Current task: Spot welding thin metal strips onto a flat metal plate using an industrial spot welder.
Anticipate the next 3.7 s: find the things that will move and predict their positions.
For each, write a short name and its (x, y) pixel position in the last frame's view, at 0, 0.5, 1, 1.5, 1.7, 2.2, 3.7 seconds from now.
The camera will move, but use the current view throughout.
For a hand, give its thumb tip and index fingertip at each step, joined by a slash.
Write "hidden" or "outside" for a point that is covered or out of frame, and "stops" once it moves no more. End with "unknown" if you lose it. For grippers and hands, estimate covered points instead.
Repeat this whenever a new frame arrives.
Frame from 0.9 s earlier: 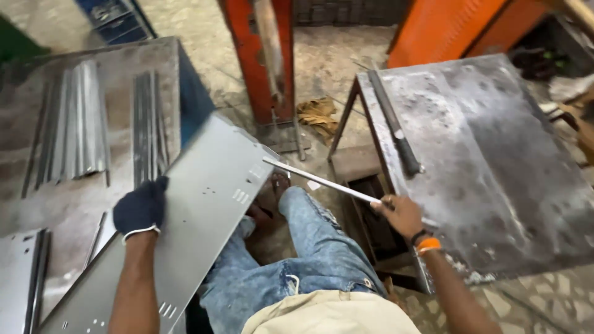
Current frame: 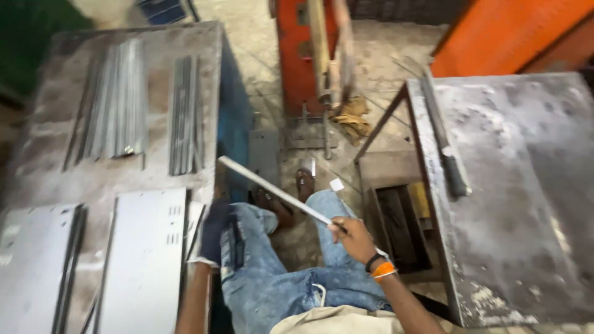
thin shiny metal strip: (299, 205) (291, 174) (288, 181) (317, 115) (319, 110) (320, 126) (325, 116)
long flat file with black handle: (444, 135) (444, 135) (449, 137) (392, 120) (364, 121) (368, 154) (369, 134)
left hand: (223, 211)/(228, 204) (293, 161)/(298, 158) (293, 152)/(296, 143) (325, 65)/(337, 81) (329, 67)/(334, 74) (332, 87)/(336, 92) (332, 74)/(335, 87)
right hand: (331, 226)/(330, 229) (437, 181)/(450, 169) (445, 172)/(451, 168) (382, 191)/(384, 151) (354, 195)/(359, 156) (363, 177)/(346, 183) (362, 161)/(352, 174)

